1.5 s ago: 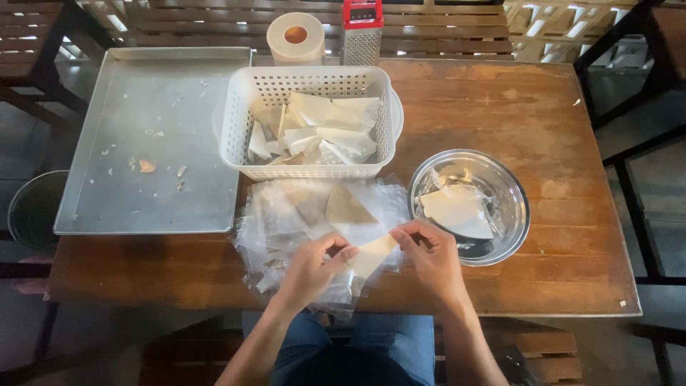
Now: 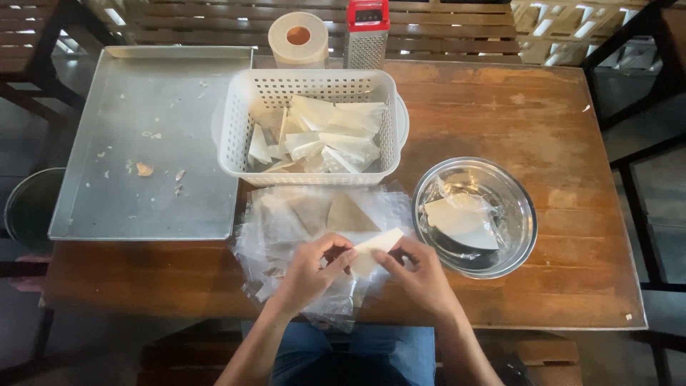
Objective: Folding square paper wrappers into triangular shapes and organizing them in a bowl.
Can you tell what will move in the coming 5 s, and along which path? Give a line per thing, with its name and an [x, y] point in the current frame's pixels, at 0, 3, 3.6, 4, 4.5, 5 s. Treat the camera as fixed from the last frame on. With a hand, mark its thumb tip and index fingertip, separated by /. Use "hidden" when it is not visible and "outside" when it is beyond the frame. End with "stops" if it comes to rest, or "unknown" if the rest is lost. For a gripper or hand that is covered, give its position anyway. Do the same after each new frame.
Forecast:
cream paper wrapper: [374, 250] [343, 130] stops
cream paper wrapper: [463, 220] [463, 220] [463, 220] [466, 197] [464, 203] [451, 206]
left hand: [355, 253]/[358, 255] [308, 285]/[315, 271] [330, 258]/[319, 240] [334, 260]/[325, 248] [329, 266]/[322, 253] [328, 271]/[320, 259]
right hand: [377, 256]/[383, 263] [402, 262]/[396, 263] [458, 214]/[456, 205] [460, 226]/[474, 208] [463, 225]/[474, 229] [476, 224]/[471, 219]

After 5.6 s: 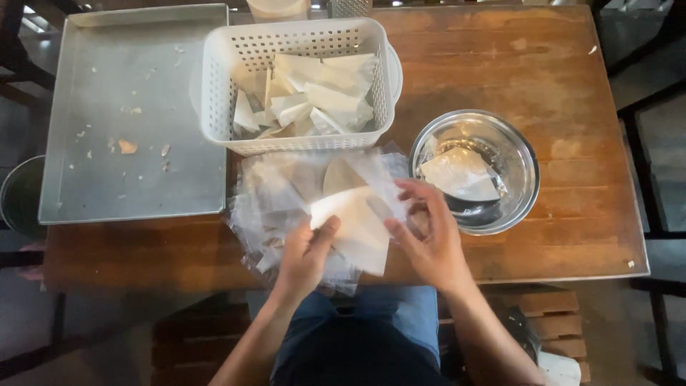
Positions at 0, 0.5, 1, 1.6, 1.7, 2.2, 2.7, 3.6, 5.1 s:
cream paper wrapper: [354, 225] [363, 239] [365, 239] [361, 236] [360, 232] [358, 229] [359, 236] [365, 253] [364, 233]
left hand: [341, 220]/[350, 230] [335, 231]/[344, 211] [337, 237]/[354, 236] [327, 227]/[346, 225] [326, 223]/[342, 211] [334, 220]/[340, 198] [355, 224]/[351, 201] [361, 236]/[364, 233] [348, 231]/[359, 219]
right hand: [387, 221]/[397, 190] [387, 213]/[380, 209] [394, 217]/[376, 215] [391, 218]/[379, 220] [390, 216]/[378, 217] [395, 220]/[375, 213] [368, 228]/[363, 226] [370, 235]/[366, 235] [396, 218]/[380, 217]

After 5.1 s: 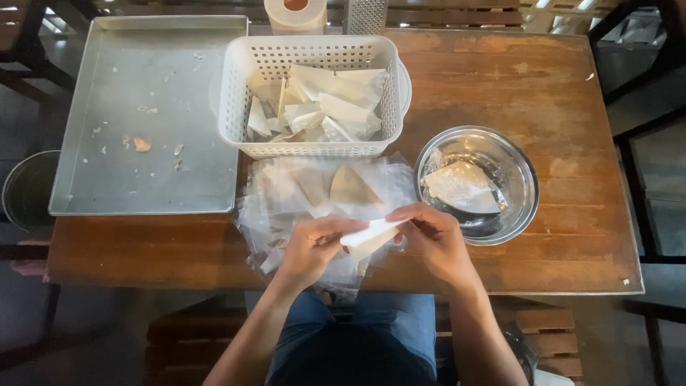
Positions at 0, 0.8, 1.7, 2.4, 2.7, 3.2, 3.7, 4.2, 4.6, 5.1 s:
cream paper wrapper: [371, 236] [376, 232] [366, 251] [367, 249] [365, 250] [372, 242] [362, 248] [364, 254] [347, 211] [291, 86]
left hand: [356, 234]/[366, 222] [353, 253]/[369, 260] [367, 241]/[372, 242] [363, 243]/[364, 243] [368, 240]/[370, 240] [353, 235]/[353, 236] [346, 242]/[343, 244] [361, 248]/[360, 249] [332, 227]/[338, 235] [271, 105]/[271, 96]
right hand: [402, 224]/[387, 221] [399, 218]/[399, 200] [371, 239]/[363, 236] [381, 237]/[370, 237] [375, 239]/[368, 240] [399, 218]/[395, 224] [383, 240]/[378, 237] [381, 240]/[373, 242] [383, 233]/[402, 188] [394, 240]/[400, 201]

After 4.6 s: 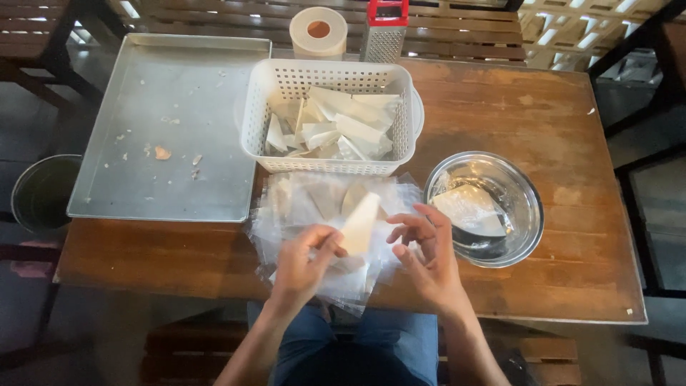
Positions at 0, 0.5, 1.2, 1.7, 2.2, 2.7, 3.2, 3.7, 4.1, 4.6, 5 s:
cream paper wrapper: [358, 226] [313, 106] [334, 135] stops
cream paper wrapper: [468, 210] [468, 210] [468, 210] [468, 209] [465, 207] [462, 205] [467, 208] [437, 236] [374, 246] [375, 256] [377, 261]
left hand: [346, 240]/[350, 248] [295, 122]/[295, 114] [303, 208]/[306, 201] [355, 266]/[360, 262] [353, 265]/[356, 258] [353, 265]/[355, 258] [350, 264]/[352, 260] [370, 271]/[369, 255] [363, 241]/[367, 241] [350, 249]/[356, 243] [349, 253]/[359, 242]
right hand: [395, 248]/[415, 206] [404, 256]/[412, 219] [466, 239]/[458, 236] [460, 229]/[483, 245] [466, 226]/[469, 204] [476, 220]/[471, 212] [483, 211]/[483, 213] [469, 232]/[474, 227] [401, 243]/[404, 227] [394, 246]/[393, 234] [399, 249]/[388, 237]

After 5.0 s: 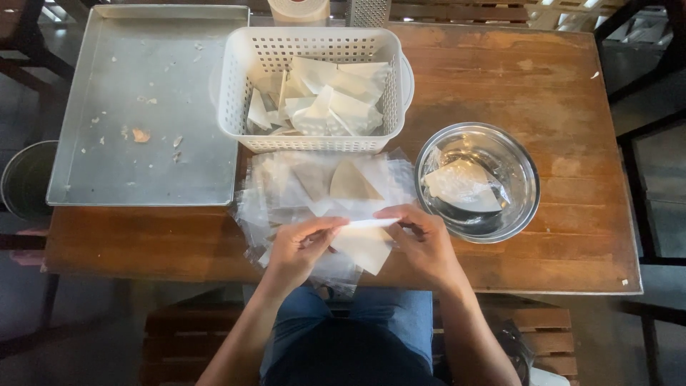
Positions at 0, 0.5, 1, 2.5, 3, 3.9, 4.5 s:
cream paper wrapper: [366, 240] [364, 226] [364, 227] [368, 237] [368, 246] [357, 226] [360, 231]
left hand: [337, 233]/[347, 222] [329, 229]/[343, 217] [333, 229]/[345, 217] [352, 234]/[355, 223] [362, 231]/[365, 233] [341, 218]/[343, 225] [348, 226]/[350, 227]
right hand: [389, 228]/[377, 216] [402, 212]/[388, 201] [383, 213]/[385, 218] [372, 224]/[378, 207] [363, 229]/[363, 221] [375, 219]/[381, 217] [367, 221]/[378, 205]

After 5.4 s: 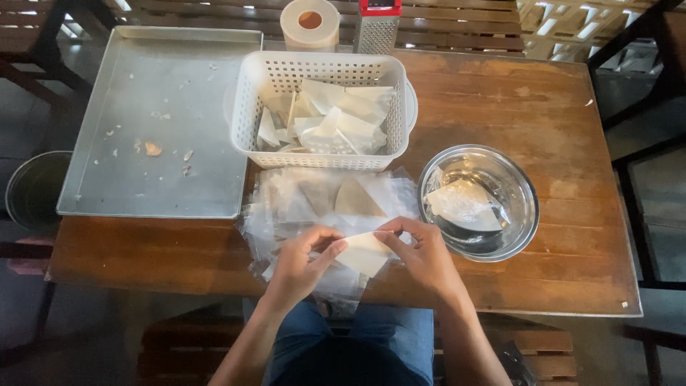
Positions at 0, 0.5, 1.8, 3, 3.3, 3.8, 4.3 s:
cream paper wrapper: [364, 252] [365, 249] [365, 254] [359, 227] [362, 226] [355, 245] [355, 248]
left hand: [349, 240]/[348, 242] [345, 246]/[350, 240] [341, 252]/[352, 241] [333, 238]/[347, 224] [339, 241]/[347, 226] [344, 249]/[354, 229] [345, 246]/[350, 245]
right hand: [375, 238]/[372, 235] [385, 226]/[372, 226] [379, 249]/[369, 238] [365, 232]/[373, 234] [368, 234]/[375, 233] [357, 249]/[353, 239] [360, 245]/[357, 245]

